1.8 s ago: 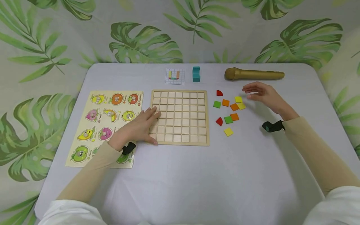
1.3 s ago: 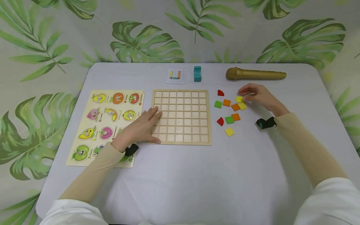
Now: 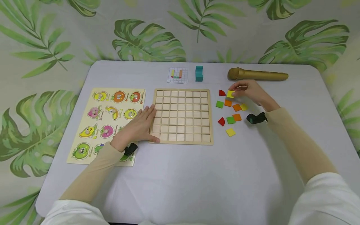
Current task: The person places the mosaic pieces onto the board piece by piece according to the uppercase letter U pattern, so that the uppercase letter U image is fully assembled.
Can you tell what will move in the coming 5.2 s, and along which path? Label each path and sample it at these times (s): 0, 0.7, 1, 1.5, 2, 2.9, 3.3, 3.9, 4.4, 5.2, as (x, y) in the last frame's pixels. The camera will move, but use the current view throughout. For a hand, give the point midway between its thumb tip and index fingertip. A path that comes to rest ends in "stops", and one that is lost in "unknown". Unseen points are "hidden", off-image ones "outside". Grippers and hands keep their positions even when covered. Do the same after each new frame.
yellow square tile: (231, 94) (180, 96) (169, 99) stops
yellow square tile: (244, 107) (244, 107) (244, 107) (244, 107) (244, 107) (244, 107) (244, 107) (244, 107) (246, 107) (228, 101)
right hand: (232, 92) (182, 93) (171, 96) (169, 98) (179, 94) (240, 92) (250, 96) (247, 103) (247, 106) (228, 97)

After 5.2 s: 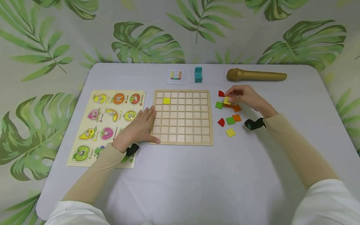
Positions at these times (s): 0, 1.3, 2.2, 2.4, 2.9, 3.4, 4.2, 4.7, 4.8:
yellow square tile: (227, 101) (166, 107) stops
yellow square tile: (231, 133) (231, 133) (231, 133) (231, 133) (231, 133) (231, 133) (230, 132) (228, 128) (225, 126)
right hand: (228, 98) (169, 105) (196, 101) (211, 102) (235, 104) (233, 117) (231, 132) (229, 127) (225, 124)

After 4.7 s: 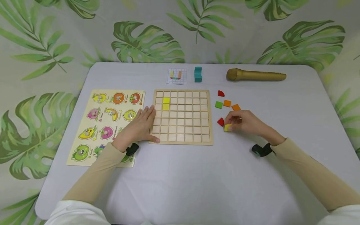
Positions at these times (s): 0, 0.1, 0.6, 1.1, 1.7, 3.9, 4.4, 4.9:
yellow square tile: (228, 128) (225, 125) (194, 114) (172, 112) (165, 114) stops
red quarter-circle tile: (221, 94) (221, 94) (221, 94) (221, 94) (221, 94) (221, 94) (221, 94) (199, 103)
right hand: (228, 127) (225, 124) (196, 112) (174, 110) (167, 112) (222, 93) (220, 92) (200, 101)

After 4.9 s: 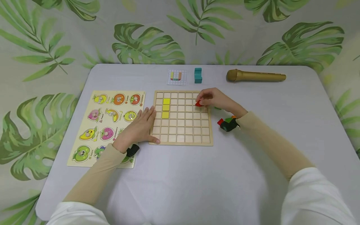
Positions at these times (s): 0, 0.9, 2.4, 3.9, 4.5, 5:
red quarter-circle tile: (199, 104) (165, 122) stops
green square tile: (228, 120) (228, 120) (228, 120) (229, 121) (214, 117) (185, 120)
right hand: (200, 102) (168, 120) (224, 107) (229, 120) (214, 114) (186, 117)

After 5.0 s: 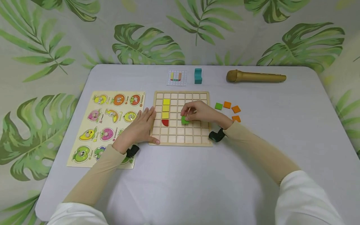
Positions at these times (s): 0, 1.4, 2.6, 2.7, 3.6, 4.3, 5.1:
green square tile: (185, 121) (173, 123) stops
green square tile: (219, 106) (219, 106) (219, 106) (219, 106) (215, 107) (185, 120) (180, 123)
right hand: (186, 117) (198, 110) (222, 104) (222, 105) (217, 105) (187, 118) (183, 121)

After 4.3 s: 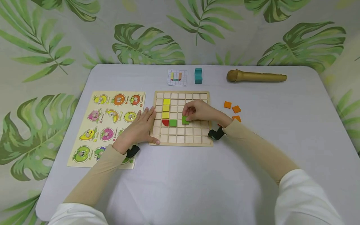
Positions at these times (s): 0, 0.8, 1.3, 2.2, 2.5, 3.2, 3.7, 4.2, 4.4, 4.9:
red quarter-circle tile: (221, 123) (221, 123) (221, 123) (221, 123) (221, 123) (221, 124) (208, 121) (190, 123) stops
right hand: (188, 118) (183, 121) (204, 111) (233, 110) (225, 119) (222, 123) (210, 119) (192, 122) stops

